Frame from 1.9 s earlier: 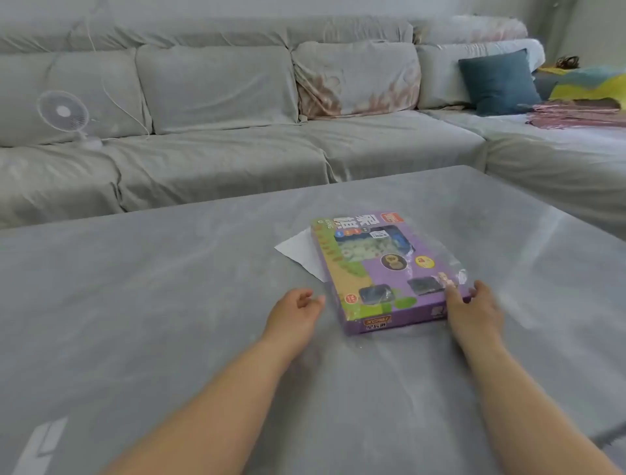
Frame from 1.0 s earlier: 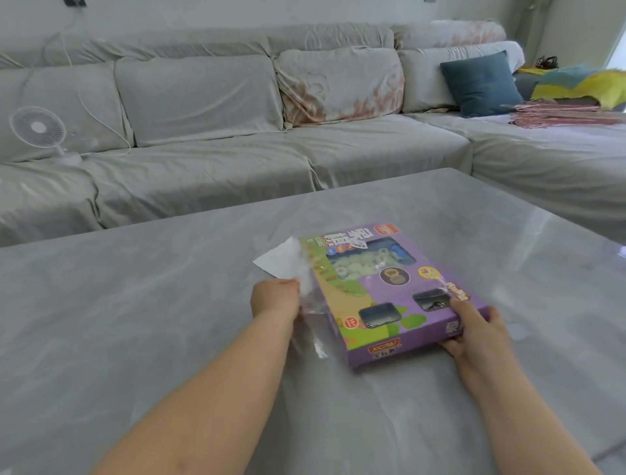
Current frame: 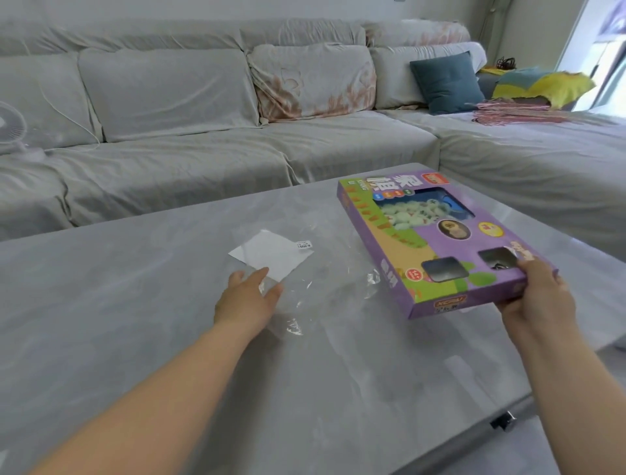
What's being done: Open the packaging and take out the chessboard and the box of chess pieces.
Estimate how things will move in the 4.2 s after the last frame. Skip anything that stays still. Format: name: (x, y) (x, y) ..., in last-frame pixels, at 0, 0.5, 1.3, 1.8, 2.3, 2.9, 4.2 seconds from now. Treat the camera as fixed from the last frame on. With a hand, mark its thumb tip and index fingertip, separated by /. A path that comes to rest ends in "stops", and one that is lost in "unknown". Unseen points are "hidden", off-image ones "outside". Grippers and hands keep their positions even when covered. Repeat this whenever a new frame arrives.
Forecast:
purple cardboard chess box: (437, 238) (270, 310) (25, 442) (9, 446) outside outside (45, 423)
clear plastic packaging tray: hidden hidden hidden hidden (148, 396) (164, 407) (232, 406)
blue case of chess pieces: (421, 210) (240, 271) outside outside outside (100, 407) (214, 378)
white chessboard sheet with red grid: hidden hidden hidden hidden hidden (161, 386) (258, 360)
metal ring puzzle: hidden hidden hidden hidden hidden (206, 353) (285, 332)
metal ring puzzle: hidden hidden hidden hidden hidden (199, 418) (302, 388)
left hand: (276, 280)/(262, 264) (117, 269)/(151, 285) outside outside/(172, 446) (84, 441)/(106, 410) (73, 433)/(80, 402) outside
right hand: (511, 253)/(519, 244) (383, 277)/(375, 268) (138, 389)/(138, 400) (156, 383)/(170, 386) (160, 375)/(154, 394) (224, 374)/(231, 369) (113, 436)/(134, 365)

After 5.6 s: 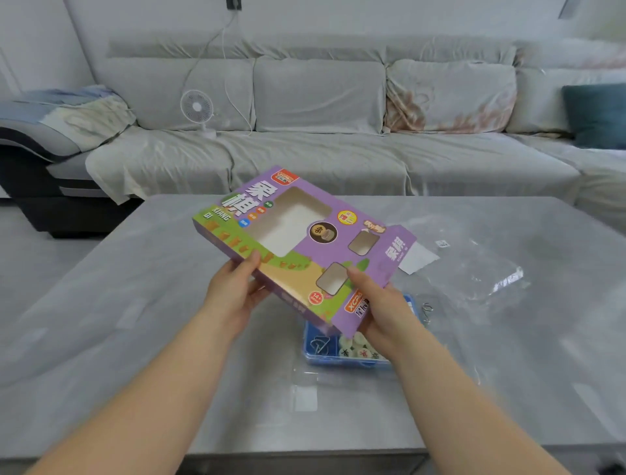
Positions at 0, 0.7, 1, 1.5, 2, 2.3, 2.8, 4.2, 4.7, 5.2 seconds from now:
purple cardboard chess box: (301, 247) (487, 256) (489, 273) stops
clear plastic packaging tray: (391, 353) (391, 353) (391, 353) (394, 338) (328, 361) (307, 365) (315, 372) stops
blue case of chess pieces: (354, 341) (354, 341) (354, 341) (362, 326) (315, 331) (302, 332) (309, 332) (347, 293) (295, 320) (189, 345)
white chessboard sheet with red grid: (411, 325) (411, 325) (411, 325) (409, 327) (343, 355) (321, 362) (327, 364) (360, 327) (307, 358) (189, 382)
metal ring puzzle: (426, 312) (426, 312) (426, 312) (436, 314) (384, 371) (354, 390) (366, 387) stops
metal ring puzzle: (447, 356) (447, 356) (447, 356) (447, 358) (344, 408) (298, 418) (322, 402) stops
left hand: (259, 251)/(265, 246) (352, 329)/(337, 294) (354, 325)/(339, 292) (359, 408)/(371, 372) (244, 354)/(278, 334) (267, 345)/(234, 307) (254, 324)/(242, 298) (274, 299)/(271, 294) (267, 323)/(269, 317) (164, 350)/(159, 349)
right hand: (338, 271)/(340, 260) (499, 279)/(521, 285) (500, 292)/(555, 319) (521, 312)/(545, 292) (380, 328)/(380, 316) (357, 333)/(361, 327) (337, 305)/(342, 304) (370, 289)/(376, 278) (337, 294)/(333, 304) (370, 324)/(387, 306)

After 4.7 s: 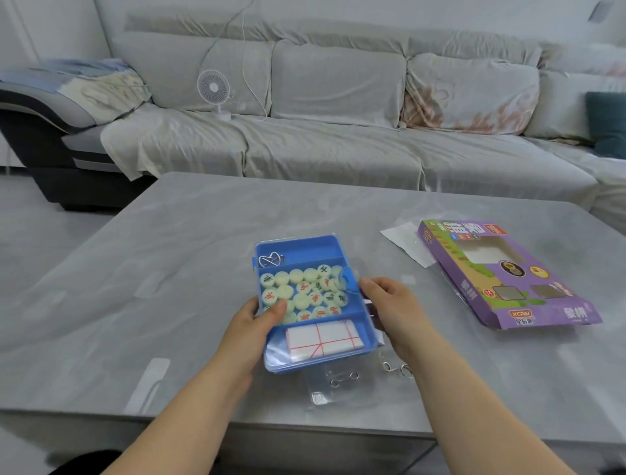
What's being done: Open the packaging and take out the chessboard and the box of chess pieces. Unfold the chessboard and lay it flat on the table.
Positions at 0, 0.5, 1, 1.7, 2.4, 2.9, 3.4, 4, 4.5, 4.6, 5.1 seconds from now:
clear plastic packaging tray: (347, 367) (347, 367) (347, 367) (392, 307) (379, 319) (364, 320) (354, 311) (346, 289) (338, 286) (338, 282) (319, 272)
blue case of chess pieces: (311, 302) (203, 319) (212, 315) stops
white chessboard sheet with red grid: (324, 339) (203, 355) (205, 349) stops
folded white instruction leaflet: (377, 328) (377, 328) (377, 328) (448, 274) (451, 293) stops
metal ring puzzle: (396, 368) (396, 368) (396, 368) (396, 368) (419, 352) (402, 352) (424, 308) (417, 313) stops
metal ring puzzle: (343, 378) (343, 378) (343, 378) (343, 378) (343, 378) (343, 378) (341, 354) (349, 346) (372, 332) (375, 332) (416, 311)
left hand: (285, 301)/(288, 296) (180, 321)/(175, 320) (183, 306)/(165, 295) (340, 309)/(328, 317) (335, 306)/(312, 290) (327, 305)/(306, 292) (312, 291)/(287, 276) (311, 279)/(292, 271) (307, 272)/(283, 266) (308, 272)/(285, 266) (286, 260)/(267, 257)
right hand: (356, 279)/(352, 288) (384, 312)/(401, 296) (414, 299)/(424, 287) (464, 283)/(459, 275) (415, 341)/(412, 335) (400, 353)/(416, 352) (425, 314)/(432, 319) (332, 348)/(320, 331) (344, 335)/(335, 335) (349, 336)/(338, 336) (413, 313)/(400, 309)

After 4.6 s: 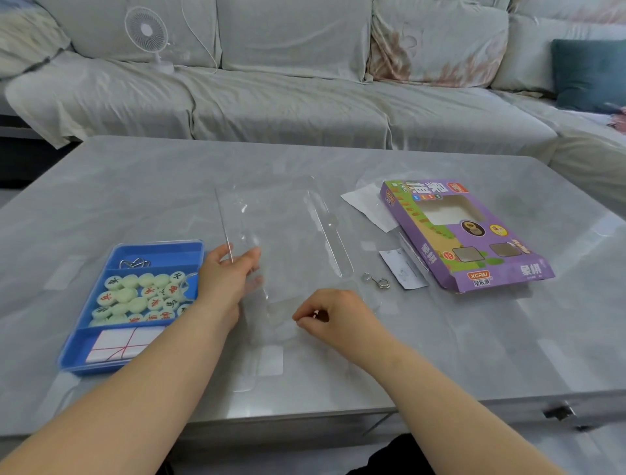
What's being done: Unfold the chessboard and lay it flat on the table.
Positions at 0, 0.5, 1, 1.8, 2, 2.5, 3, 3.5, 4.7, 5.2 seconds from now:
clear plastic packaging tray: (286, 257) (264, 247) (285, 232) (452, 219) (453, 219) (452, 202) stops
blue case of chess pieces: (137, 303) (137, 303) (137, 303) (137, 303) (137, 303) (137, 303) (137, 303) (137, 303) (174, 302) (201, 303)
white chessboard sheet with red grid: (122, 344) (122, 344) (122, 344) (122, 344) (122, 344) (122, 344) (122, 344) (122, 344) (159, 343) (188, 345)
metal ring puzzle: (319, 314) (371, 283) (369, 281) stops
left hand: (254, 247)/(230, 241) (227, 234)/(208, 232) (253, 221)/(233, 225) (342, 291)/(333, 261) (341, 291)/(332, 261) (342, 291)/(334, 261) (331, 280)/(327, 262) (114, 325)/(110, 302) (148, 328)/(124, 291) (206, 356)/(158, 290)
right hand: (300, 315)/(288, 316) (371, 284)/(357, 280) (370, 258)/(382, 240) (512, 224)/(517, 231) (519, 226)/(546, 231) (430, 272)/(451, 229) (442, 262)/(466, 219) (331, 299)/(323, 282) (202, 288)/(210, 295) (245, 282)/(244, 292)

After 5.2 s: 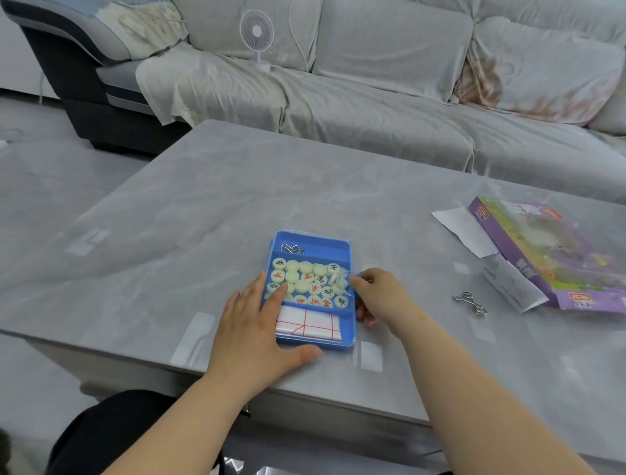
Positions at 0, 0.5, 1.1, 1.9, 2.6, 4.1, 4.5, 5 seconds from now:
blue case of chess pieces: (309, 288) (322, 292) (318, 290) (312, 283) (208, 236) stops
white chessboard sheet with red grid: (307, 323) (319, 317) (313, 315) (381, 283) (364, 277) (326, 283) (330, 307) (354, 324)
left hand: (320, 337)/(281, 268) (278, 283)/(273, 269) (237, 284)/(165, 245) (289, 362)/(295, 332) (178, 272)/(182, 256) (267, 278)/(258, 285) (313, 330)/(305, 305) (361, 349)/(352, 290)
right hand: (351, 277)/(349, 287) (371, 295)/(361, 299) (330, 309)/(333, 284) (393, 291)/(393, 291) (381, 281)/(383, 270) (380, 268)/(370, 272) (361, 308)/(363, 297) (365, 293)/(356, 264)

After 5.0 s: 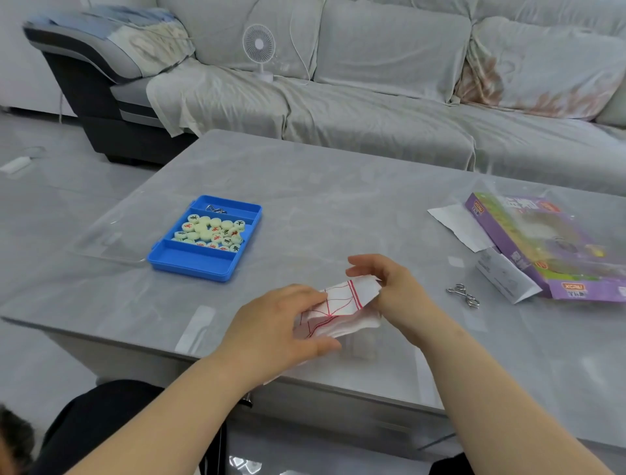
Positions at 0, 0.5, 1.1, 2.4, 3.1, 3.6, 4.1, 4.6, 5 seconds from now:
white chessboard sheet with red grid: (337, 309) (321, 306) (324, 306) (379, 328) (318, 331) (355, 317) (349, 299) (352, 299) (354, 308)
left hand: (346, 333)/(340, 280) (280, 262)/(290, 267) (311, 276)/(318, 267) (315, 230)/(317, 241) (289, 182)/(289, 185) (292, 219)/(286, 185) (341, 301)/(331, 261) (328, 303)/(339, 264) (249, 252)/(236, 218)
right hand: (354, 284)/(344, 257) (368, 289)/(357, 285) (374, 272)/(400, 290) (395, 263)/(402, 218) (413, 217)/(426, 224) (414, 210)/(415, 216) (395, 227)/(399, 208) (394, 246)/(405, 233) (398, 257)/(404, 257)

